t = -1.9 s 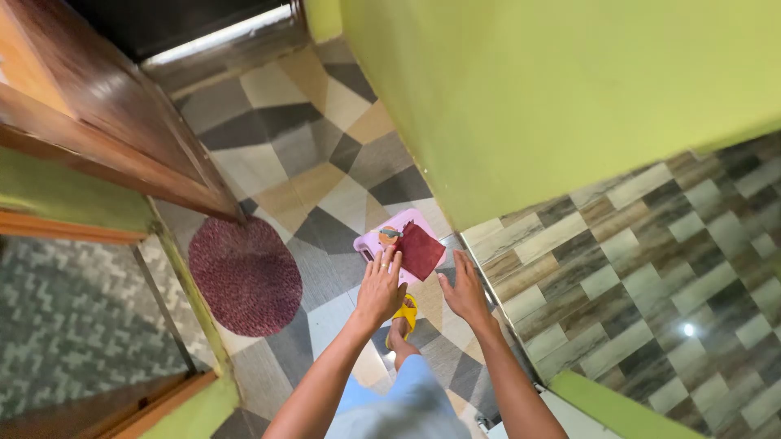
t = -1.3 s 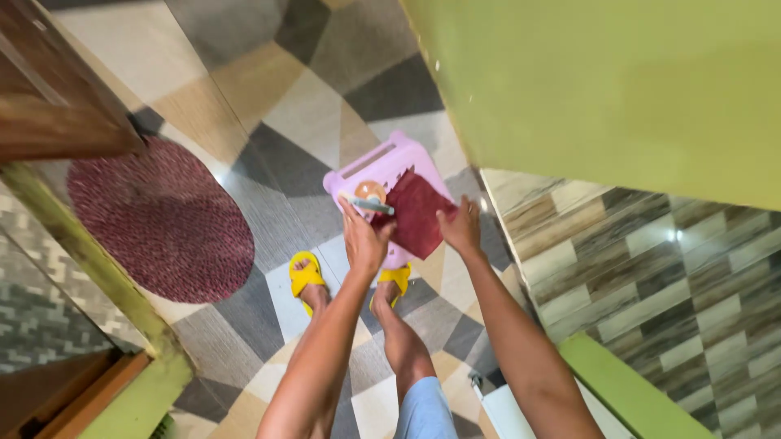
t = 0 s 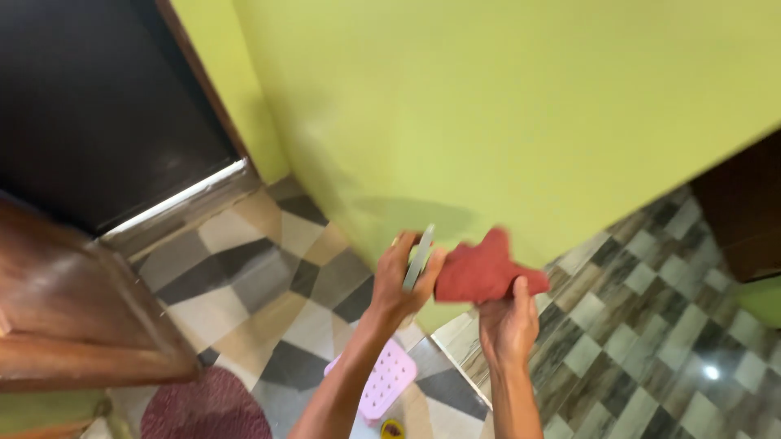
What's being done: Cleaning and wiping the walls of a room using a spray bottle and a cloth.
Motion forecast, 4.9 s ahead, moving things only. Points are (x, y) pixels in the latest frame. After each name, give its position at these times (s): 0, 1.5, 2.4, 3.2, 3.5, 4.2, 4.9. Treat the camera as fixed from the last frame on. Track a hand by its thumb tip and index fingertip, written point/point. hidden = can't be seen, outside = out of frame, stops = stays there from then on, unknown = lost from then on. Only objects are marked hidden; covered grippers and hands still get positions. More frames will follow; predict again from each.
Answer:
spray bottle with grey trigger head: (414, 271) (472, 244) (428, 219) (428, 220) (432, 218) (393, 221) (427, 206)
dark red cloth: (486, 272) (605, 226) (687, 108) (503, 239) (607, 128) (564, 125) (533, 204)
left hand: (442, 252)/(428, 245) (498, 200)/(498, 211) (451, 202)/(463, 195) (449, 208)/(461, 200) (443, 197)/(463, 196) (408, 192)/(421, 188) (441, 160)/(449, 176)
right hand: (526, 279)/(511, 256) (545, 233)/(586, 232) (591, 113)/(674, 85) (480, 248)/(499, 231) (558, 140)/(587, 89) (516, 117)/(514, 83) (509, 200)/(514, 182)

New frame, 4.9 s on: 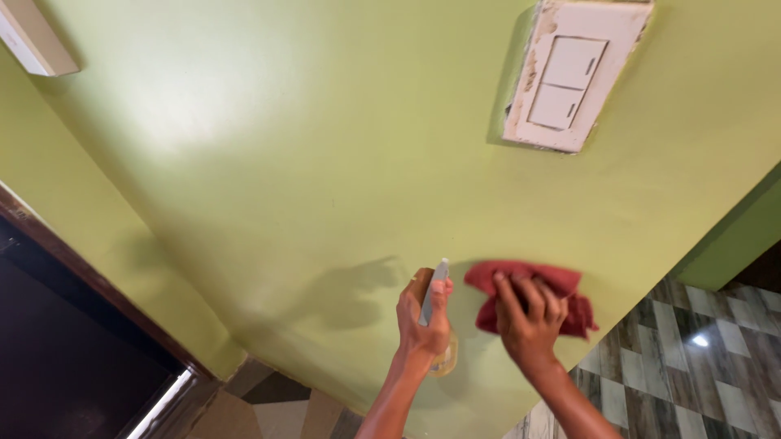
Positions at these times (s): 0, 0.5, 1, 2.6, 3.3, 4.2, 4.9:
spray bottle with grey trigger head: (437, 323) (434, 335) (405, 369) hidden (413, 435) (441, 418) (443, 390)
dark red cloth: (532, 294) (525, 308) (493, 278) (460, 320) (410, 361) (404, 349) (399, 330)
left hand: (438, 279)/(445, 286) (437, 284)/(444, 298) (403, 339)/(412, 318) (387, 368)/(389, 352) (397, 376)/(418, 377) (414, 391)/(406, 356) (397, 327)/(409, 319)
right hand: (505, 291)/(505, 274) (489, 300)/(482, 285) (466, 285)/(448, 265) (440, 317)/(431, 308) (431, 364)/(427, 343) (434, 419)/(426, 378) (432, 362)/(429, 347)

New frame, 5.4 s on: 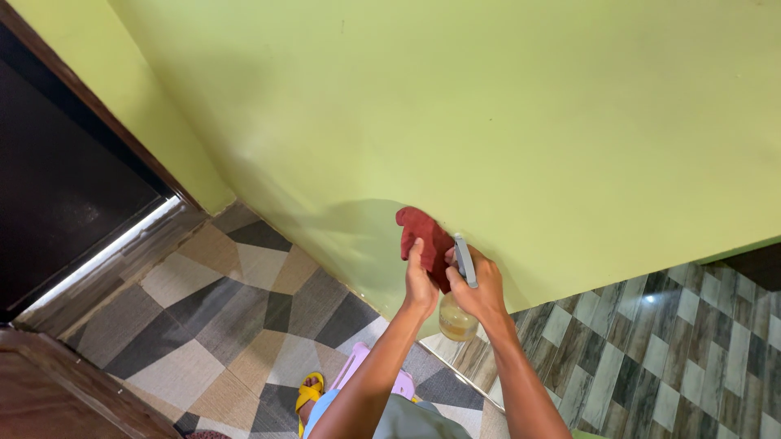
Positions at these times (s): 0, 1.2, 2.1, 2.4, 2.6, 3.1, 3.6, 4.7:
dark red cloth: (423, 240) (407, 220) (403, 214) (403, 216) (410, 213) (396, 206) (419, 219) (420, 176)
left hand: (418, 243)/(439, 235) (422, 205)/(417, 212) (421, 202)/(412, 213) (416, 201)/(410, 206) (421, 203)/(412, 201) (410, 193)/(406, 196) (434, 207)/(425, 207) (433, 169)/(419, 179)
right hand: (455, 270)/(452, 257) (454, 273)/(448, 247) (451, 275)/(445, 251) (451, 276)/(446, 253) (453, 273)/(447, 249) (456, 270)/(449, 245) (460, 273)/(455, 249) (468, 263)/(462, 238)

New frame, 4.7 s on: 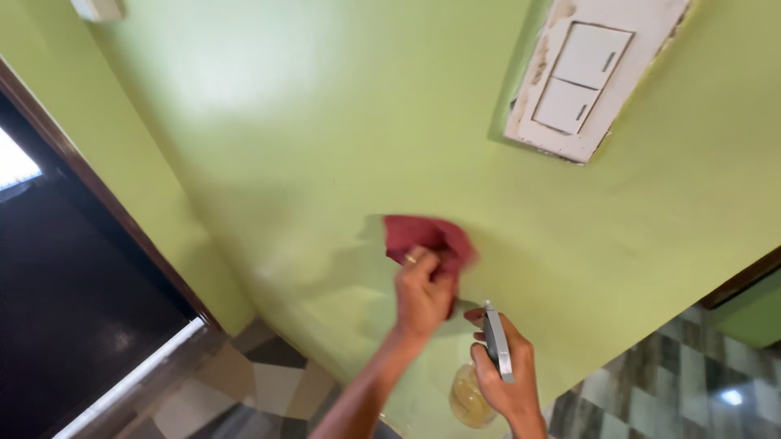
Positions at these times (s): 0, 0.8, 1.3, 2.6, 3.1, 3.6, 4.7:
spray bottle with grey trigger head: (482, 371) (475, 374) (481, 378) (486, 392) (487, 399) (494, 412) (476, 421)
dark red cloth: (430, 249) (432, 242) (421, 231) (437, 316) (418, 289) (445, 355) (445, 373)
left hand: (442, 242)/(428, 252) (442, 249)/(440, 244) (435, 250)/(422, 258) (446, 306)/(437, 308) (434, 286)/(424, 285) (450, 352)/(450, 342) (447, 358)/(446, 362)
right hand: (480, 341)/(472, 313) (473, 345)/(465, 315) (477, 352)/(470, 323) (482, 374)/(478, 347) (486, 381)/(481, 356) (491, 393)/(487, 364) (471, 397)/(471, 378)

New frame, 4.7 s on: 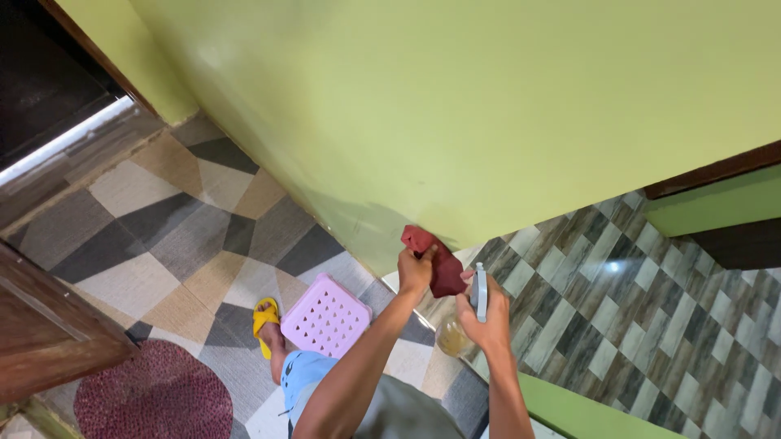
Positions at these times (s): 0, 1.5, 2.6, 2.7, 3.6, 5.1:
spray bottle with grey trigger head: (466, 318) (491, 361) (477, 348) (463, 354) (539, 337) (543, 414)
dark red cloth: (433, 260) (498, 327) (527, 233) (527, 227) (503, 226) (568, 226)
left hand: (437, 246)/(435, 248) (515, 374)/(511, 324) (508, 328)/(480, 297) (497, 330)/(467, 285) (568, 289)/(546, 279) (585, 353)/(559, 310)
right hand: (464, 296)/(467, 277) (501, 360)/(534, 314) (489, 246)/(543, 214) (497, 234)/(544, 201) (501, 238)/(514, 211) (544, 221)/(574, 188)

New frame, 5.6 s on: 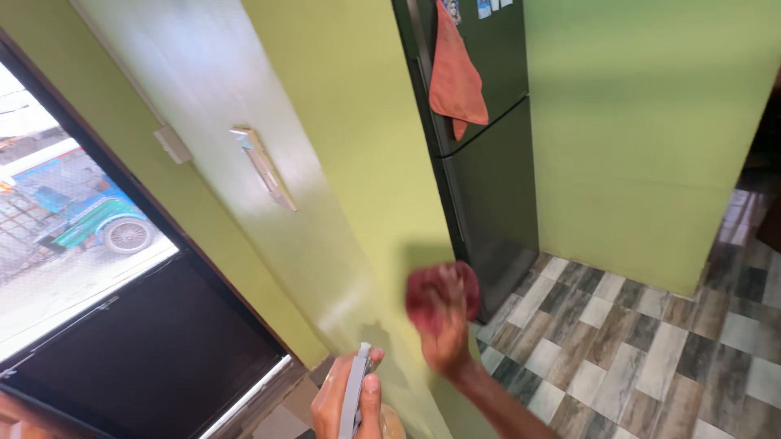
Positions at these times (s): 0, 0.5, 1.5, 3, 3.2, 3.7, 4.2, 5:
spray bottle with grey trigger head: (366, 409) (340, 391) (348, 409) outside outside outside outside outside
dark red cloth: (442, 296) (432, 291) (437, 303) (497, 355) (486, 416) (499, 420) (490, 407) (489, 407)
left hand: (371, 374)/(371, 359) (345, 343)/(344, 324) (353, 364)/(355, 346) outside/(451, 422) outside/(454, 431) (471, 432)/(466, 424) (478, 422)/(472, 405) (469, 437)/(469, 426)
right hand: (417, 318)/(423, 295) (411, 296)/(419, 274) (421, 332)/(419, 323) (479, 370)/(494, 354) (498, 390)/(505, 387) (502, 400)/(503, 393) (495, 402)/(501, 392) (490, 388)/(496, 378)

